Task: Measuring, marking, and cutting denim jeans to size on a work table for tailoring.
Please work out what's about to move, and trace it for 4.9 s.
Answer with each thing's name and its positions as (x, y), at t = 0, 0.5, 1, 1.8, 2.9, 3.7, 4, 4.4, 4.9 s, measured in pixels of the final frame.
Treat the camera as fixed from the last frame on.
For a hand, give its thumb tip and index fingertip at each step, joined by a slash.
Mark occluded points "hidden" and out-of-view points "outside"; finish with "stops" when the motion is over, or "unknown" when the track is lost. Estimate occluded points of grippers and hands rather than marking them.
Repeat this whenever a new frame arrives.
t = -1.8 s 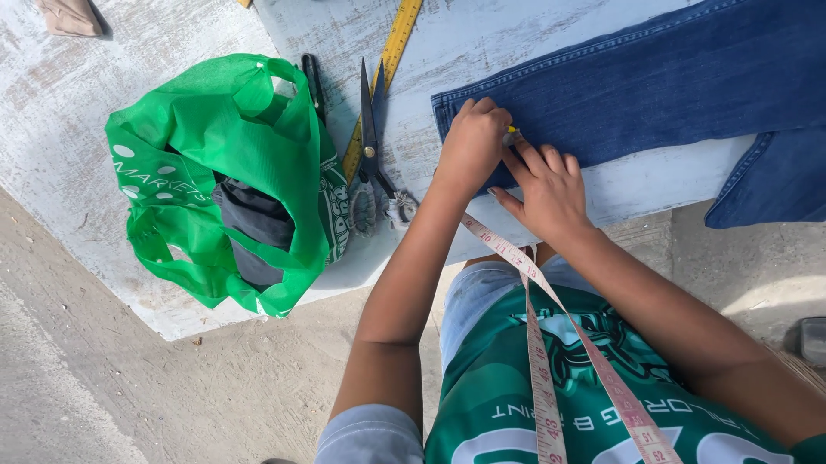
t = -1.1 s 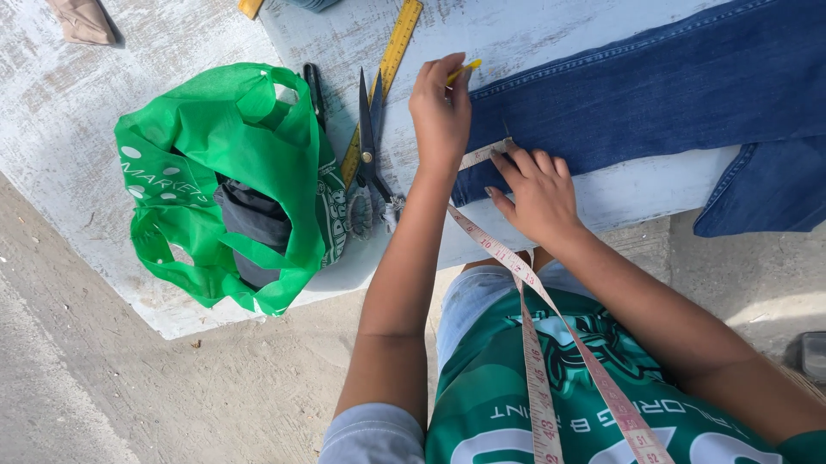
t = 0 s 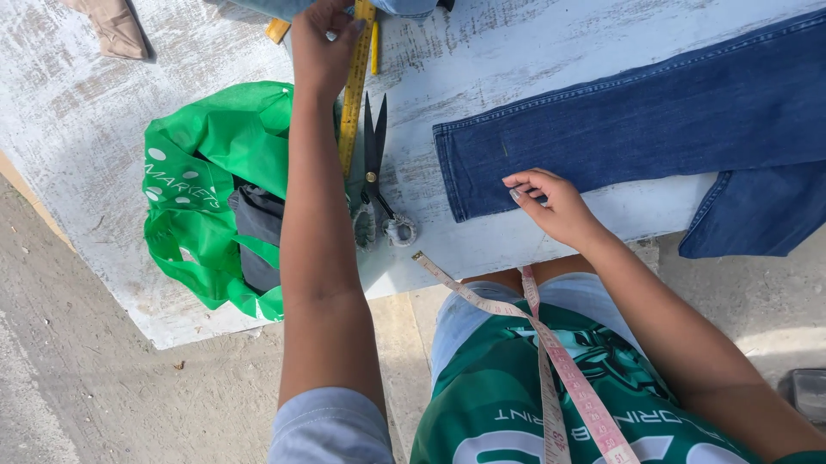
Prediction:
yellow marking crayon: (374, 49) (374, 49) (374, 49) hidden (380, 43) (495, 125) (498, 114) (501, 133) (512, 206)
yellow ruler: (355, 84) (366, 79) (407, 150) (518, 169) (522, 175) (528, 179) stops
left hand: (362, 21)/(358, 2) (358, 113)/(350, 108) (415, 225)/(409, 209) (533, 238)/(517, 210) (379, 59)/(362, 49) (485, 139)/(486, 130) (489, 128)/(489, 120) (499, 151)/(501, 147) (514, 232)/(512, 222)
right hand: (516, 195)/(504, 182) (504, 170)/(493, 135) (495, 181)/(490, 128) (531, 185)/(522, 128) (528, 200)/(518, 131) stops

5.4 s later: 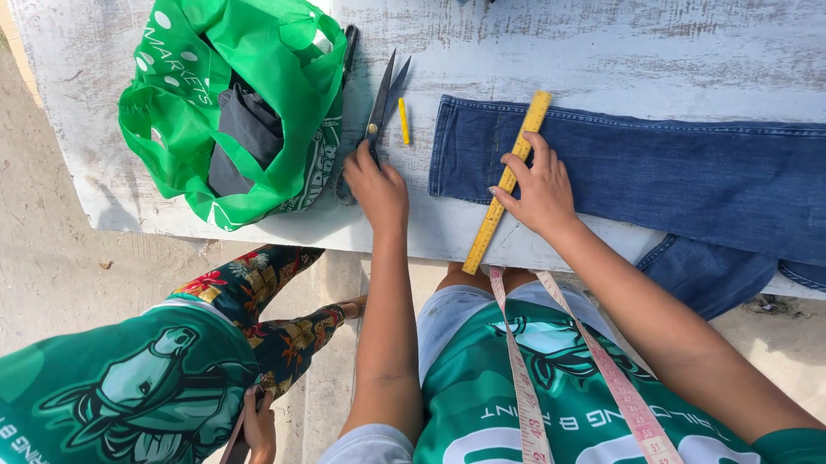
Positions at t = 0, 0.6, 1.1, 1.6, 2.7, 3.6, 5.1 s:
yellow ruler: (507, 182) (561, 157) stops
scissors with wrapped handles: (372, 129) (365, 146) (368, 201) (389, 262) (453, 247) (458, 231) (471, 183)
left hand: (383, 164)/(367, 146) (368, 203)/(356, 188) (392, 252)/(367, 231) (418, 297)/(412, 282) (473, 281)/(464, 280) (474, 282)/(467, 280) (469, 244)/(468, 240)
right hand: (499, 189)/(504, 160) (511, 167)/(513, 132) (471, 161)/(469, 116) (514, 153)/(523, 111) (504, 174)/(524, 126) stops

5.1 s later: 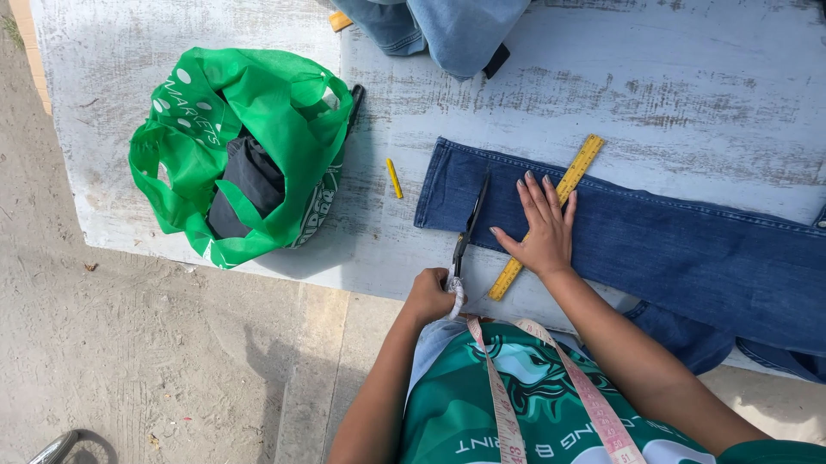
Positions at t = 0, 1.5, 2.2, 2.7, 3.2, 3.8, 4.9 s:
dark blue jeans: (671, 258) (671, 258) (671, 258) outside (819, 263) (806, 246) (741, 264)
yellow ruler: (547, 217) (547, 217) (547, 217) (562, 186) (540, 83) (522, 106) (522, 106)
scissors with wrapped handles: (462, 240) (467, 205) (363, 215) (370, 217) stops
left hand: (457, 294)/(457, 288) (469, 257)/(466, 254) (387, 259)/(370, 256) (507, 223)/(500, 220) (518, 165)/(513, 137) (638, 344)/(623, 305) (407, 256)/(407, 261)
right hand: (495, 228)/(517, 182) (493, 226)/(516, 178) (622, 282)/(643, 262) (802, 268)/(783, 276) unknown

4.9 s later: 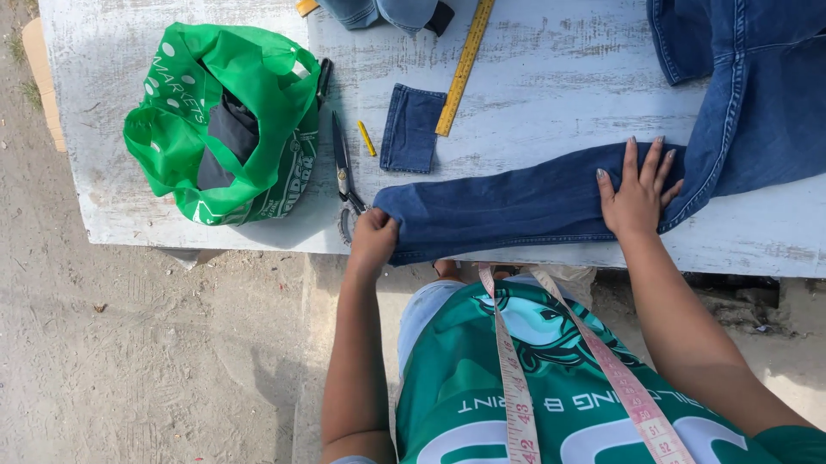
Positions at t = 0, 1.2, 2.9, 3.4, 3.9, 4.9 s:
dark blue jeans: (684, 161) (710, 191) (719, 163) (698, 157) (732, 173) (718, 176)
left hand: (377, 202)/(377, 207) (445, 186)/(442, 176) (445, 171)/(432, 150) (445, 207)/(443, 197) (572, 171)/(564, 156) (590, 159)/(591, 144)
right hand: (601, 170)/(630, 142) (616, 196)/(642, 161) outside (591, 188)/(624, 151) (655, 207)/(660, 220) (630, 220)/(638, 230)

